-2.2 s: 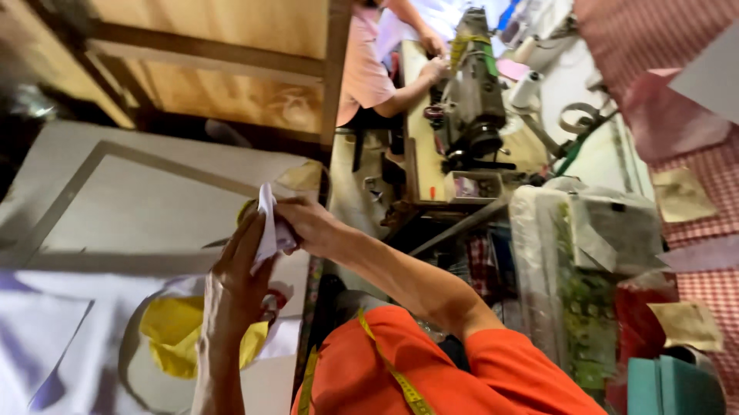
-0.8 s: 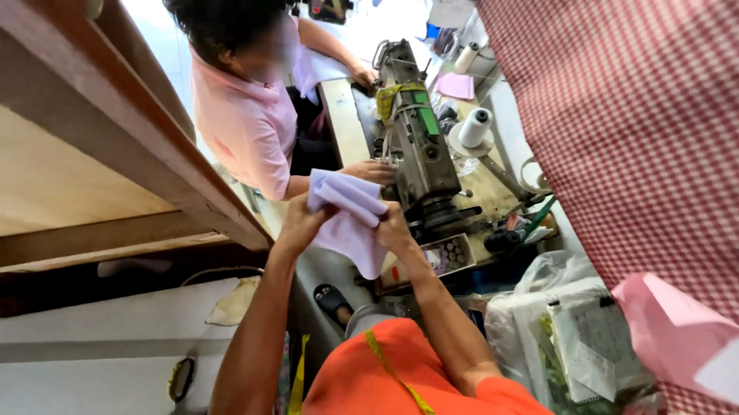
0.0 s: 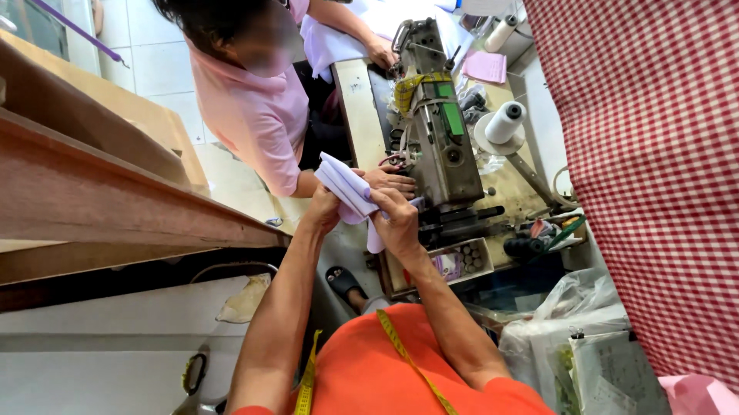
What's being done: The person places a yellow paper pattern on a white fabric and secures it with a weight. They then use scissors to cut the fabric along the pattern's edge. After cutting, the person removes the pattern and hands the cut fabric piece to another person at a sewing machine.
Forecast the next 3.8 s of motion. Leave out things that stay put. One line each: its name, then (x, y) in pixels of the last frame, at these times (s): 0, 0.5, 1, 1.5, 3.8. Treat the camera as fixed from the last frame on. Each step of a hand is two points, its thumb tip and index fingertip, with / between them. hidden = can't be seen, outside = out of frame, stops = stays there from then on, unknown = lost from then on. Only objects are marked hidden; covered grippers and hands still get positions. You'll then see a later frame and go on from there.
folded white cut fabric pieces: (350, 194) (355, 205) (368, 191) (397, 198) (481, 60)
left hand: (358, 183)/(362, 171) (350, 193)/(348, 191) (359, 192)/(351, 182) (358, 186)/(359, 173) unknown
right hand: (370, 204)/(364, 192) (365, 217)/(372, 214) (367, 194)/(378, 182) (411, 193)/(415, 194) (484, 39)/(494, 44)

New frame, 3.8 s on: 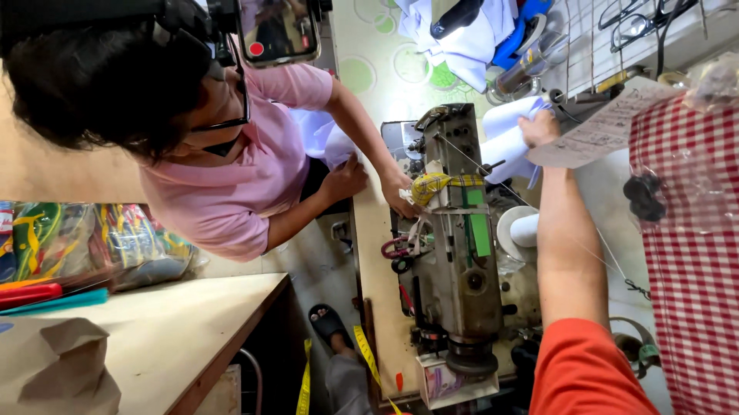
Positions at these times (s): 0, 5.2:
folded white cut fabric pieces: (512, 138) (495, 126)
right hand: (519, 118)/(529, 122) (494, 143)/(496, 135)

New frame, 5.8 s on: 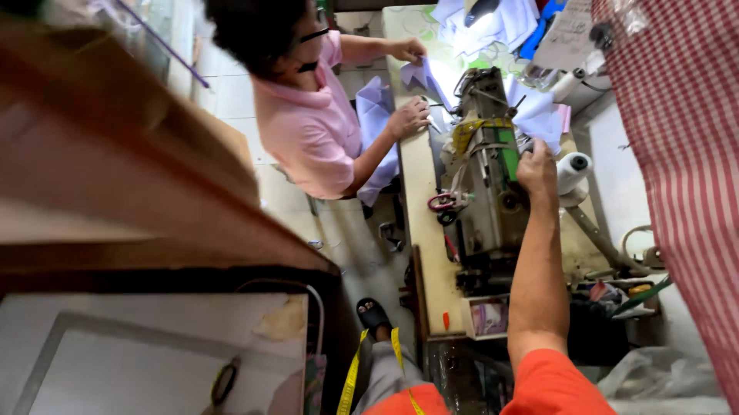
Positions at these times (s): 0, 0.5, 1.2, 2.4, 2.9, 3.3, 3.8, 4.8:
right hand: (530, 153)/(530, 140) (420, 325)/(420, 306) outside outside outside outside outside outside

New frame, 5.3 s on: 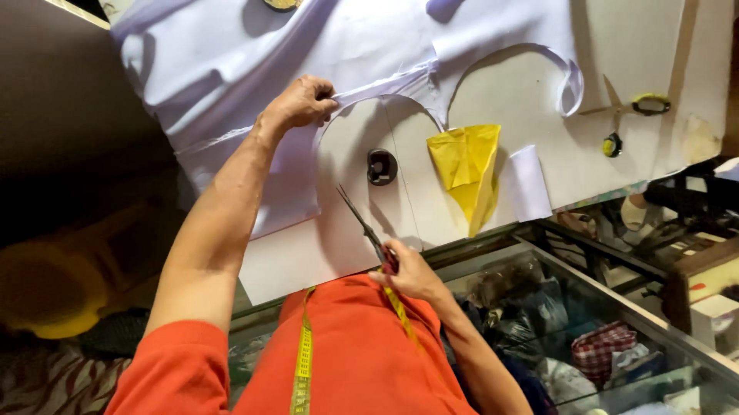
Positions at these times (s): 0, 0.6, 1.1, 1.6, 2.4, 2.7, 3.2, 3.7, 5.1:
red-handled scissors: (374, 239) (326, 191) (319, 172) (351, 197) (545, 235) (600, 213) (632, 190) (672, 130) (602, 158)
large white fabric sheet: (341, 58) (347, 48) (344, 47) (344, 41) (342, 48) (352, 32) (432, 18) (435, 26) (357, 39)
narrow white fabric offcut strip: hidden hidden hidden hidden (426, 78) (472, 67) (611, 71) (608, 106) outside
left hand: (333, 107)/(333, 111) (338, 104)/(336, 107) (344, 101)/(340, 106) (395, 103)/(394, 109) (431, 75)/(430, 66) (465, 75)/(455, 71) (592, 91)/(581, 104) (581, 139)/(567, 147) (526, 116)/(487, 79)
right hand: (369, 278)/(380, 253) (317, 224)/(333, 206) (308, 200)/(322, 190) (348, 223)/(352, 208) (520, 258)/(529, 257) (572, 239)/(577, 235) (604, 213)/(604, 207) (651, 154)/(653, 151) (587, 183)/(605, 175)

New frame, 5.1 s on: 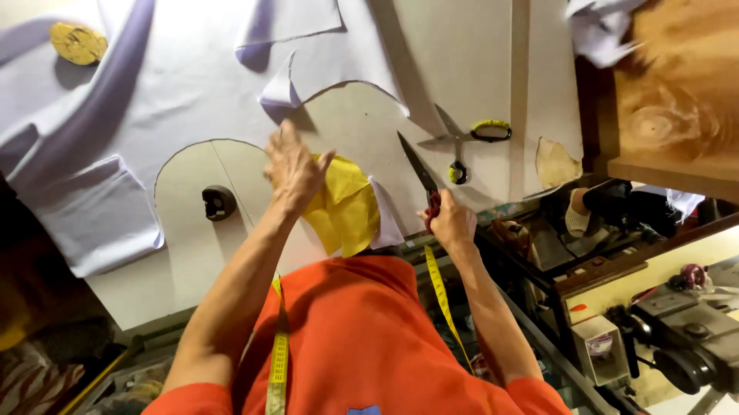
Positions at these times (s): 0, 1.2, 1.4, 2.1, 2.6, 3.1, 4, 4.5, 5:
yellow paper pattern: (343, 207) (336, 210) (349, 171) (391, 187) (396, 167) (349, 157) (426, 76) (527, 64) (575, 23)
red-handled scissors: (427, 190) (426, 168) stops
large white fabric sheet: (185, 92) (185, 92) (185, 92) (185, 92) (185, 92) (185, 92) (209, 72) (271, 64) (259, 51)
black round weight: (218, 203) (218, 203) (220, 199) (310, 122) (348, 117) stops
tan round weight: (78, 43) (78, 43) (78, 43) (78, 43) (78, 43) (78, 43) (113, 15) outside outside
small white fabric scrap: (387, 221) (555, 49) (578, 23) (578, 23) (578, 23) (578, 23) hidden hidden hidden
left hand: (330, 155)/(285, 121) (292, 195)/(286, 168) (237, 196)/(187, 185) (327, 139)/(317, 115) (241, 154)/(215, 136) (70, 114)/(43, 100) (159, 42)/outside outside outside
right hand: (424, 213)/(440, 205) (312, 205)/(309, 201) (342, 153)/(345, 143) (407, 168)/(416, 161) (421, 156)/(427, 152) (309, 109)/(328, 117) outside/(418, 5) outside outside

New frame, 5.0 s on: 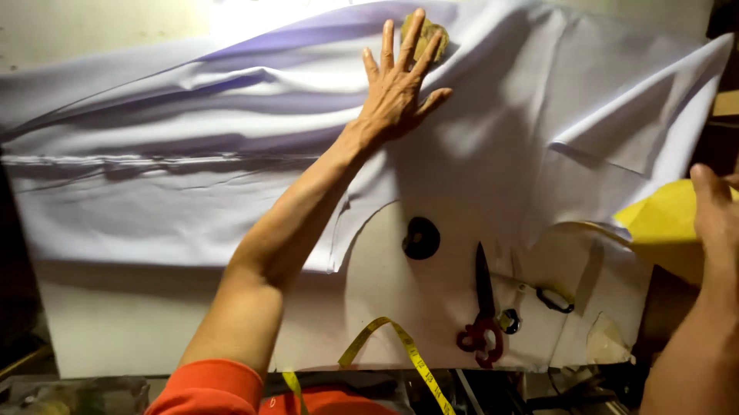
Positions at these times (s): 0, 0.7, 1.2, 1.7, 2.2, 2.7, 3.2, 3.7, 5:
yellow paper pattern: (670, 225) (536, 257) (485, 287) (490, 251) (553, 230) (585, 220) (534, 152) (573, 163) (591, 356)
large white fabric sheet: (346, 133) (341, 134) (347, 153) (348, 148) (371, 150) (384, 149) (354, 148) (350, 163) (333, 204)
black round weight: (420, 237) (420, 237) (427, 231) (479, 177) (566, 127) (610, 123) (461, 62) (539, 60) (522, 128)
tan round weight: (424, 39) (427, 38) (427, 38) (427, 38) (427, 38) (427, 38) (497, 59) (571, 50) (563, 136)
left hand: (450, 90)/(437, 34) (271, 178)/(262, 173) (285, 183)/(285, 162) (290, 183)/(293, 163) (369, 166)/(376, 142) (407, 168)/(422, 145) (402, 174)/(400, 167) (421, 170)/(422, 165) (326, 277)/(331, 269)
right hand: (699, 168)/(712, 188) (540, 196)/(561, 203) (400, 242)/(435, 222) (463, 181)/(483, 175) (548, 135)/(572, 120) (589, 129)/(607, 114) (454, 77)/(469, 61) (523, 77)/(547, 54) (451, 318)/(442, 308)

